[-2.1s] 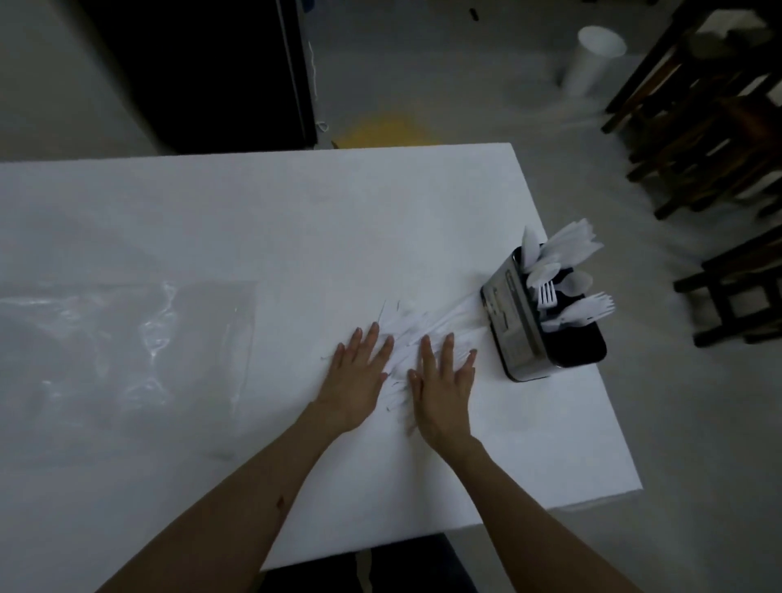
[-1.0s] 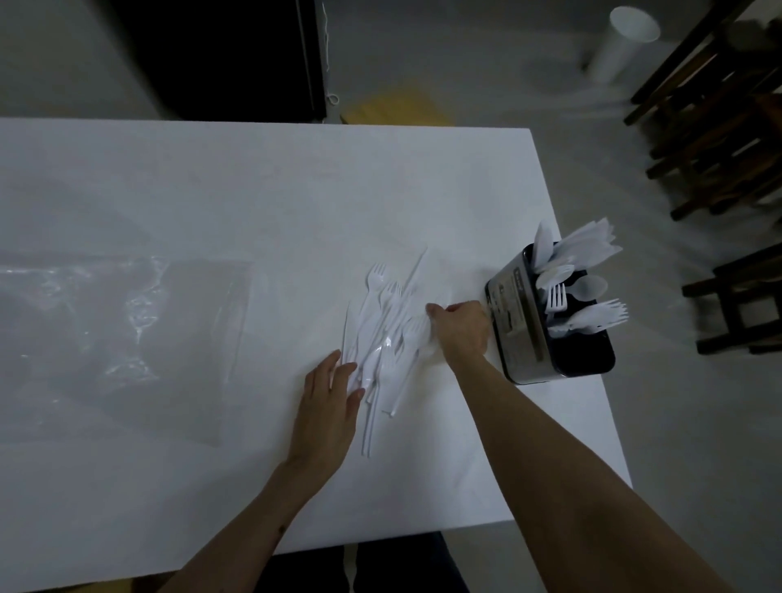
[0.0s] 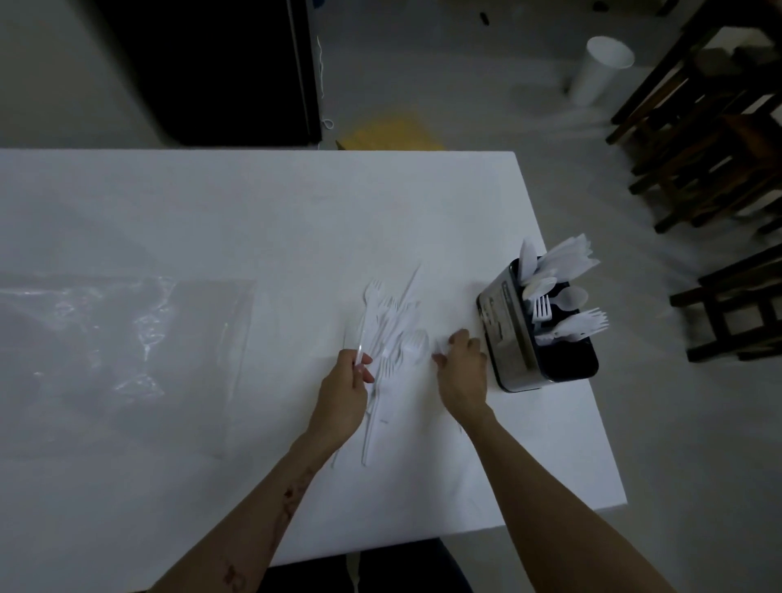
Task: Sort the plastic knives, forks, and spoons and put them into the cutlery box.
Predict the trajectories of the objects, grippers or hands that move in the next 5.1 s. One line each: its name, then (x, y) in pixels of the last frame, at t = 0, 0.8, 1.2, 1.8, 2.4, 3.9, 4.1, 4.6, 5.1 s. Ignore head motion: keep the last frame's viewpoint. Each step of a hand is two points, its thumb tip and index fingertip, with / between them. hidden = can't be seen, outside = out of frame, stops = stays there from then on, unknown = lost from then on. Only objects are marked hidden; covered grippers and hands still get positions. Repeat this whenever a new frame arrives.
bunch of white plastic knives: (360, 342) (349, 350) (332, 354) (324, 360) (323, 373) (354, 368) (347, 369) (313, 367) (335, 363)
left hand: (355, 366)/(367, 364) (350, 385)/(355, 362) (335, 384)/(342, 368) (325, 389)/(333, 377) (325, 389)/(334, 384) (368, 391)/(358, 393) (343, 391)/(344, 397) (316, 389)/(316, 379) (347, 362)/(354, 364)
right hand: (439, 354)/(458, 341) (423, 333)/(433, 320) (418, 338)/(425, 331) (402, 351)/(425, 341) (396, 346)/(402, 358) (390, 343)/(395, 348) (376, 347)/(389, 360) (369, 357)/(386, 364) (367, 390)/(368, 396)

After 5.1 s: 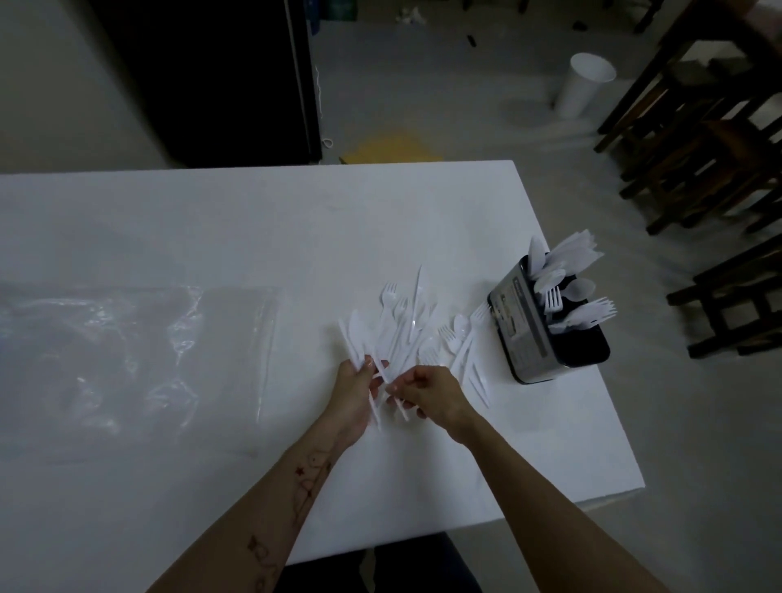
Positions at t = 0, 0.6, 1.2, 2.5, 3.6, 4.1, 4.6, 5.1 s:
bunch of white plastic knives: (359, 361) (355, 361) (367, 359) (354, 356) (354, 378) (354, 370) (359, 374) (342, 384)
left hand: (370, 359)/(376, 362) (361, 369)/(366, 365) (384, 347)/(382, 352) (362, 343)/(369, 347) (365, 375)/(364, 364) (356, 348)/(360, 350) (373, 348)/(372, 351) (343, 361)/(342, 357)
right hand: (392, 385)/(393, 390) (429, 373)/(445, 363) (422, 352)/(430, 356) (400, 362)/(414, 372) (415, 366)/(418, 372) (399, 362)/(416, 379) (389, 379)/(398, 381) (386, 382)/(410, 380)

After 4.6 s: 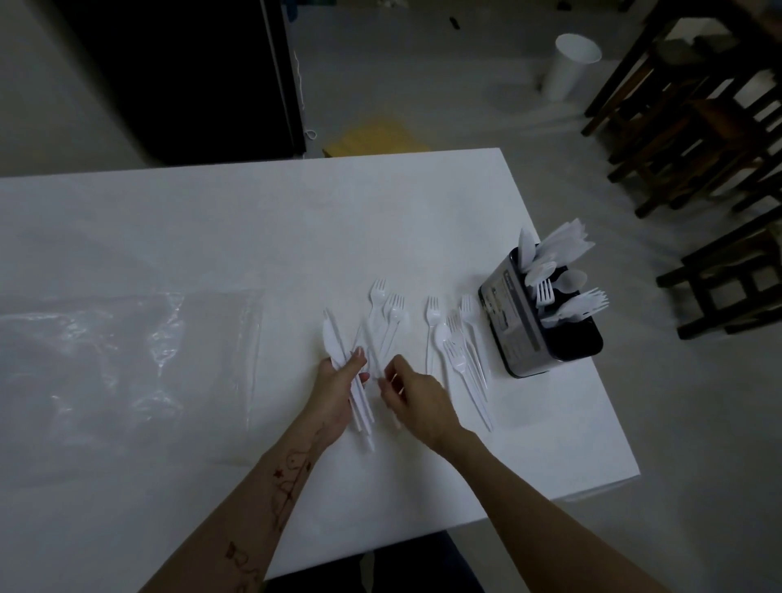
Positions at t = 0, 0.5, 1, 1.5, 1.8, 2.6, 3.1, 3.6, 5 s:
bunch of white plastic knives: (349, 377) (333, 387) (342, 381) (333, 382) (320, 389) (333, 387) (311, 389) (323, 381) (291, 394)
left hand: (363, 350)/(362, 352) (333, 363)/(332, 359) (347, 357)/(344, 355) (338, 356)/(340, 356) (322, 365)/(326, 365) (340, 369)/(339, 356) (315, 367)/(311, 360) (338, 357)/(336, 354) (303, 377)/(295, 370)
right hand: (381, 380)/(390, 382) (378, 383)/(402, 379) (410, 372)/(418, 376) (371, 366)/(378, 375) (406, 379)/(410, 361) (368, 372)/(371, 378) (349, 385)/(375, 389) (352, 394)/(361, 396) (342, 379)/(369, 389)

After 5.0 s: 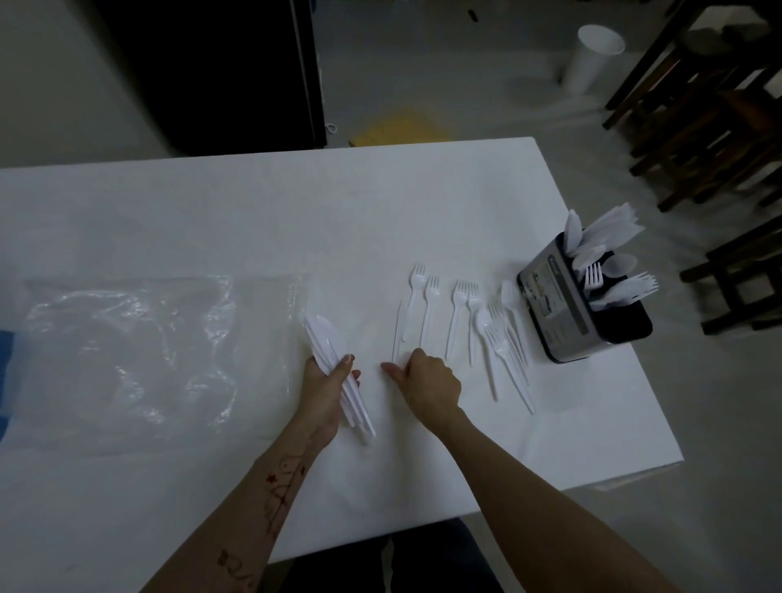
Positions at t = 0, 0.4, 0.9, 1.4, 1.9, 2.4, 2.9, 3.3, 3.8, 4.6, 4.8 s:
bunch of white plastic knives: (340, 374) (350, 375) (400, 350) (481, 228) (527, 193) (560, 205) (599, 206) hidden hidden (582, 235) (582, 235)
white plastic fork: (428, 308) (428, 308) (428, 308) (428, 308) (428, 308) (428, 308) (428, 308) (428, 308) (428, 308) (428, 308) (414, 321)
white plastic fork: (413, 296) (413, 296) (413, 296) (413, 296) (413, 296) (413, 296) (413, 296) (413, 296) (413, 296) (413, 296) (402, 314)
left hand: (352, 358)/(341, 351) (359, 356)/(354, 348) (418, 344)/(412, 330) (519, 213)/(498, 213) (572, 184)/(543, 178) (611, 199)/(585, 188) (619, 224)/(601, 198) (606, 250)/(591, 218) (576, 263)/(566, 231) (444, 357)/(424, 336) (432, 370)/(416, 365)
right hand: (388, 360)/(412, 371) (394, 370)/(403, 375) (436, 370)/(440, 371) (600, 230)/(586, 237) (627, 204)/(600, 203) (657, 196)/(640, 185) (643, 171)/(655, 124) (600, 207)/(583, 204) (593, 216)/(589, 187) (471, 364)/(474, 323) (458, 363)/(455, 327)

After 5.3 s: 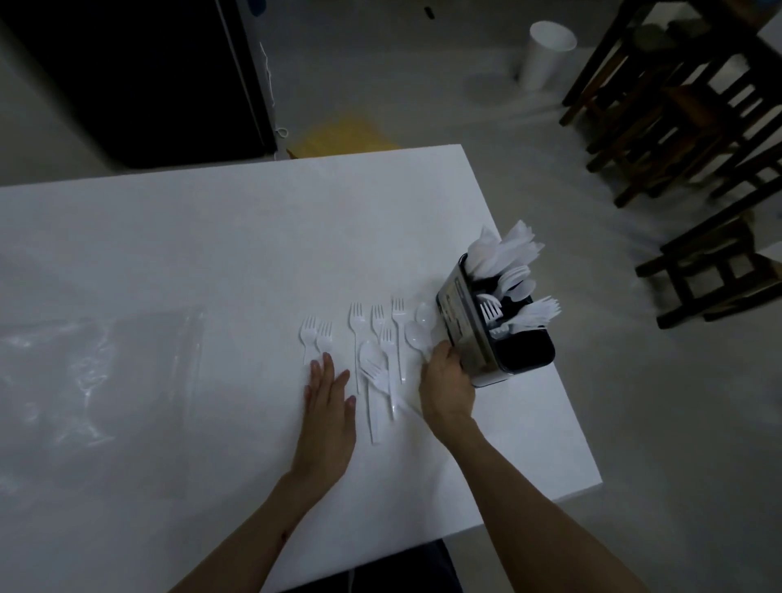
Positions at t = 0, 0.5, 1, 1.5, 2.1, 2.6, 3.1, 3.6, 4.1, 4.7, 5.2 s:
bunch of white plastic spoons: hidden (372, 371) (350, 365) (329, 385) (324, 403) (315, 403) (321, 405) (360, 325) (453, 268) (490, 289) (509, 286)
white plastic spoon: (428, 328) (422, 341) (366, 366) hidden hidden hidden hidden hidden hidden hidden hidden
white plastic spoon: hidden hidden hidden (406, 358) (351, 387) hidden hidden hidden hidden hidden hidden
white plastic spoon: (370, 385) (370, 385) (370, 385) (370, 385) (370, 385) (363, 385) (322, 414) hidden hidden hidden hidden
left hand: (352, 392)/(348, 367) (343, 332)/(357, 338) (351, 339)/(361, 345) (329, 366)/(336, 364) (334, 385)/(338, 383) (317, 387)/(321, 380) (329, 380)/(335, 382) (366, 318)/(374, 318) (462, 260)/(469, 255) (501, 284)/(498, 277) (333, 346)/(336, 330)
right hand: (433, 377)/(438, 365) (413, 352)/(431, 348) (368, 383)/(377, 382) (414, 382)/(424, 373) (362, 409)/(373, 411) (357, 408)/(379, 410) (336, 427)/(350, 423) (428, 334)/(426, 335) (530, 279)/(513, 264) (507, 279)/(502, 268) (405, 380)/(406, 368)

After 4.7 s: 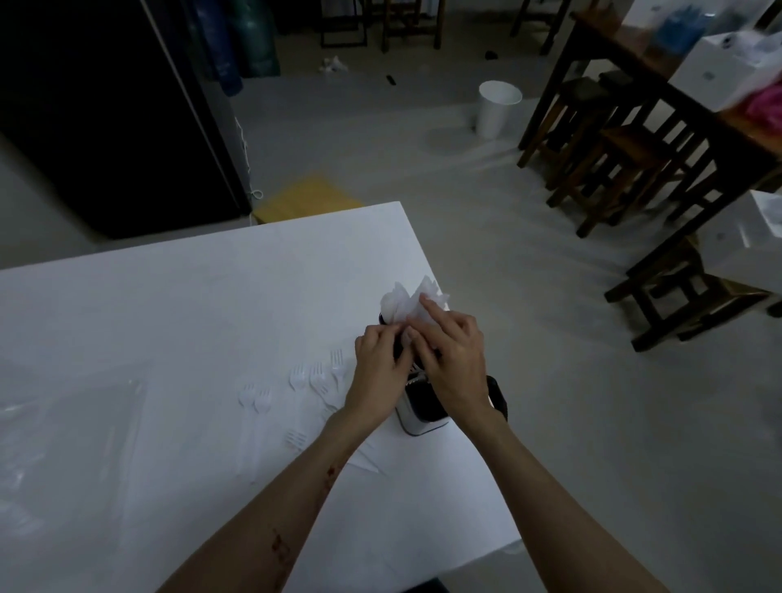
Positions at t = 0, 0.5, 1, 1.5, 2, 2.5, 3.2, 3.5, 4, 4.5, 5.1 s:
bunch of white plastic spoons: (408, 340) (426, 335) stops
bunch of white plastic forks: hidden hidden (283, 470) (278, 482) (277, 477) (276, 463) (264, 468) (261, 457) (252, 467) (249, 463) (235, 468)
white plastic fork: hidden hidden (346, 452) (300, 470) hidden hidden hidden hidden hidden hidden hidden
white plastic fork: (333, 414) (333, 414) (333, 414) (333, 414) (330, 420) (284, 459) hidden hidden hidden hidden hidden
white plastic fork: (338, 373) (338, 373) (338, 373) (338, 373) (338, 373) (338, 373) (309, 400) (309, 400) (310, 400) (265, 454) hidden
white plastic fork: (292, 401) (292, 401) (292, 401) (292, 401) (292, 401) (292, 401) (285, 405) (253, 463) hidden hidden hidden
white plastic fork: (296, 395) (296, 395) (296, 395) (296, 395) (296, 395) (296, 395) (296, 395) (296, 395) (296, 395) (296, 395) (269, 418)
left hand: (409, 336)/(410, 329) (255, 408)/(260, 392) (279, 450)/(292, 450) (288, 456)/(295, 450) (286, 458)/(290, 450) (288, 448)/(286, 435) (268, 447)/(275, 446) (261, 442)/(270, 432) (253, 449)/(262, 445) (255, 446)/(262, 435) (233, 453)/(241, 440)
right hand: (414, 331)/(410, 320) (333, 435)/(336, 422) (293, 475)/(308, 468) (313, 467)/(311, 474) (355, 438)/(363, 432) (306, 468)/(308, 465) (313, 437)/(321, 435) (292, 471)/(296, 467) (329, 424)/(338, 425) (288, 460)/(285, 466) (286, 434)/(282, 440)

